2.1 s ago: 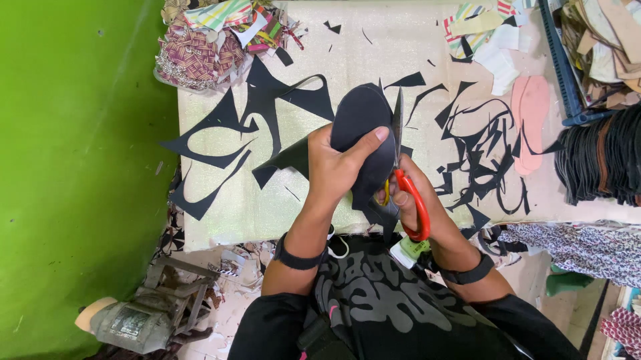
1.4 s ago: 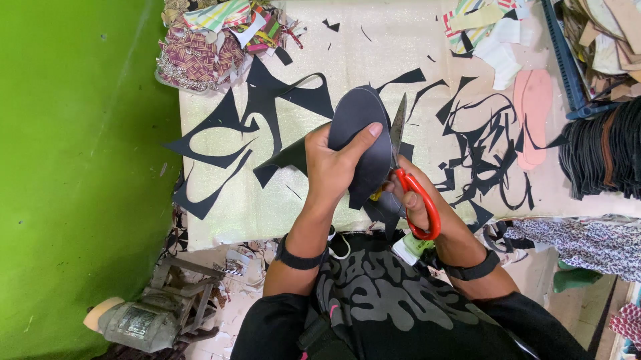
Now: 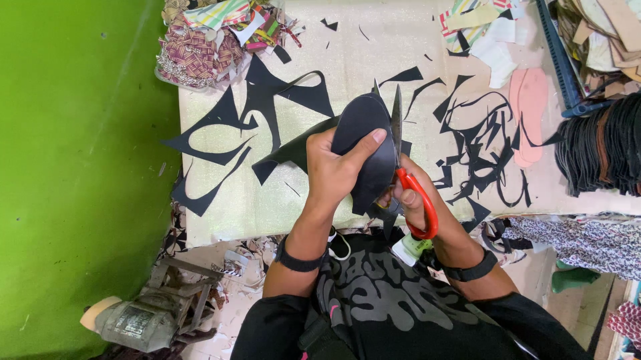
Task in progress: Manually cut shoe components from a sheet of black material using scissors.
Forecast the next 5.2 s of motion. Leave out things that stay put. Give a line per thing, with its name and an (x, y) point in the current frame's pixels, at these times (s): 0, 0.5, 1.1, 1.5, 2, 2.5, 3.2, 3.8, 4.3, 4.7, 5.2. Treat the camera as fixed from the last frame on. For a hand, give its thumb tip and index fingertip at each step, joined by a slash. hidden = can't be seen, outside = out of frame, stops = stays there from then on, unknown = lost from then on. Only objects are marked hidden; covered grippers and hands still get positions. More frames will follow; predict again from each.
left hand: (380, 132)/(377, 137) (381, 138)/(378, 144) (383, 142)/(380, 146) (383, 140)/(381, 140) (384, 139)/(381, 138) (383, 138)/(382, 135) (384, 143)/(383, 141) (384, 146)/(384, 142) (377, 129)/(375, 129) stops

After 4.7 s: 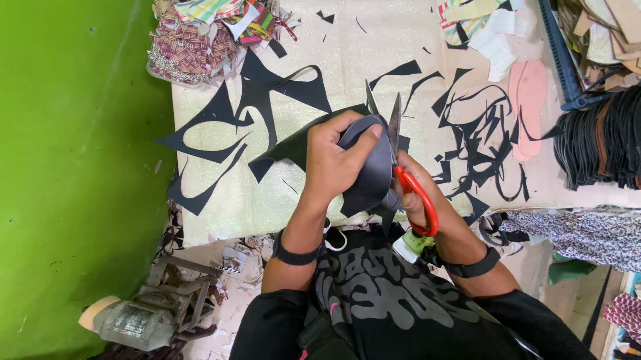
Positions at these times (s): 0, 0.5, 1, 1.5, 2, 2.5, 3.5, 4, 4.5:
scissors with red and yellow handles: (395, 163) (395, 162) (394, 163) (393, 162) (394, 159) (417, 158) (408, 164) (409, 167) (412, 159)
black material sheet with partly cut sole: (362, 160) (361, 163) (358, 164) (357, 166) (355, 172) (357, 168) (370, 163) (370, 167) (368, 171)
left hand: (377, 127)/(376, 128) (377, 128)/(375, 128) (378, 134)/(376, 132) (378, 138)/(376, 140) (379, 146)/(376, 146) (374, 145)/(372, 144) (388, 137)/(384, 134) (389, 141)/(385, 138) (386, 150)/(382, 147)
right hand: (410, 201)/(378, 163) (417, 198)/(378, 159) (412, 203)/(380, 163) (407, 204)/(375, 155) (409, 201)/(387, 172) (429, 195)/(405, 163) (427, 212)/(387, 173) (424, 215)/(386, 164) (419, 197)/(399, 172)

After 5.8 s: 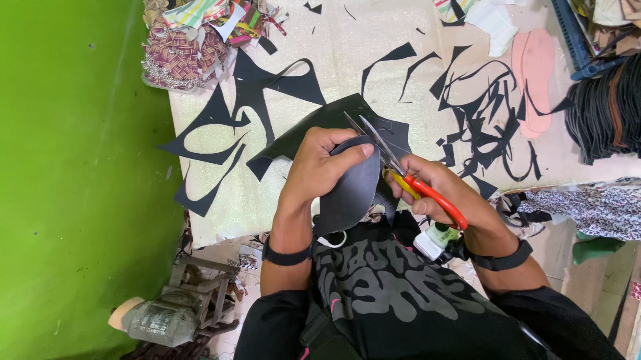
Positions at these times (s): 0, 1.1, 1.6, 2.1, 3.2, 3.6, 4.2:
scissors with red and yellow handles: (397, 169) (392, 169) (395, 167) (401, 166) (401, 171) (399, 173) (427, 157)
left hand: (369, 149)/(367, 156) (370, 157)/(371, 160) (376, 163)/(376, 160) (380, 162)/(378, 155) (377, 158)/(375, 152) (375, 155)/(372, 154) (372, 155)/(370, 150)
right hand: (418, 212)/(396, 186) (417, 216)/(387, 185) (422, 214)/(390, 179) (438, 212)/(384, 175) (424, 225)/(395, 185) (420, 225)/(397, 188) (433, 200)/(416, 168)

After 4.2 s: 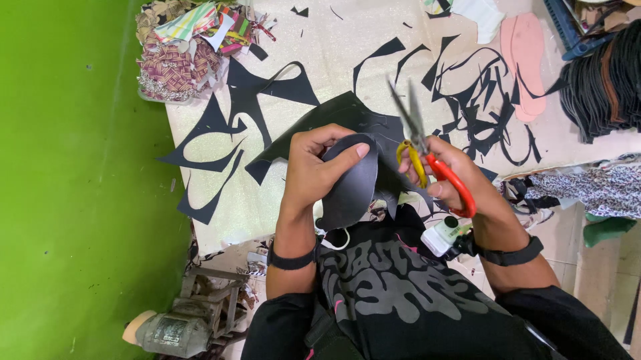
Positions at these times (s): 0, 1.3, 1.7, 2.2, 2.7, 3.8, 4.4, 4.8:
scissors with red and yellow handles: (421, 147) (392, 164) (389, 161) (387, 161) (403, 143) (447, 147) (472, 159) (477, 154)
black material sheet with partly cut sole: (354, 164) (350, 163) (350, 162) (349, 163) (348, 160) (357, 148) (357, 143) (357, 140)
left hand: (364, 150)/(362, 145) (364, 146)/(364, 143) (362, 145)/(362, 142) (364, 145)/(365, 142) (354, 142)/(353, 137) (328, 114)/(316, 92) (315, 106)/(308, 88) (311, 104)/(300, 88)
right hand: (429, 190)/(411, 159) (416, 212)/(394, 183) (407, 209)/(390, 179) (399, 209)/(380, 175) (394, 170)/(404, 153) (447, 165)/(466, 146) (452, 182)/(463, 157) (467, 185)/(460, 158)

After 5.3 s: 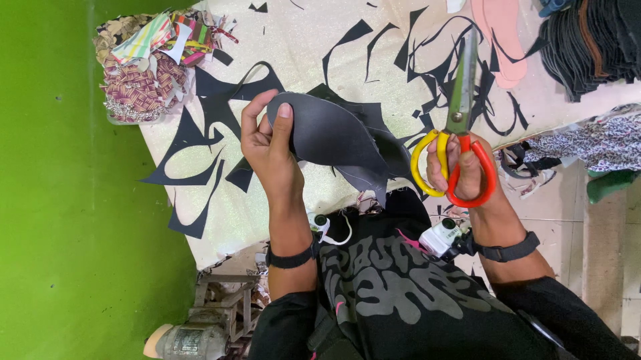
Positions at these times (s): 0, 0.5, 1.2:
scissors with red and yellow handles: (458, 125) (453, 145) (437, 161)
black material sheet with partly cut sole: (335, 140) (353, 146) (353, 158)
left hand: (287, 108)/(273, 95) (339, 120)/(318, 94) (358, 139)/(346, 124)
right hand: (485, 165)/(430, 148) (436, 182)/(443, 146) (428, 197)/(429, 153)

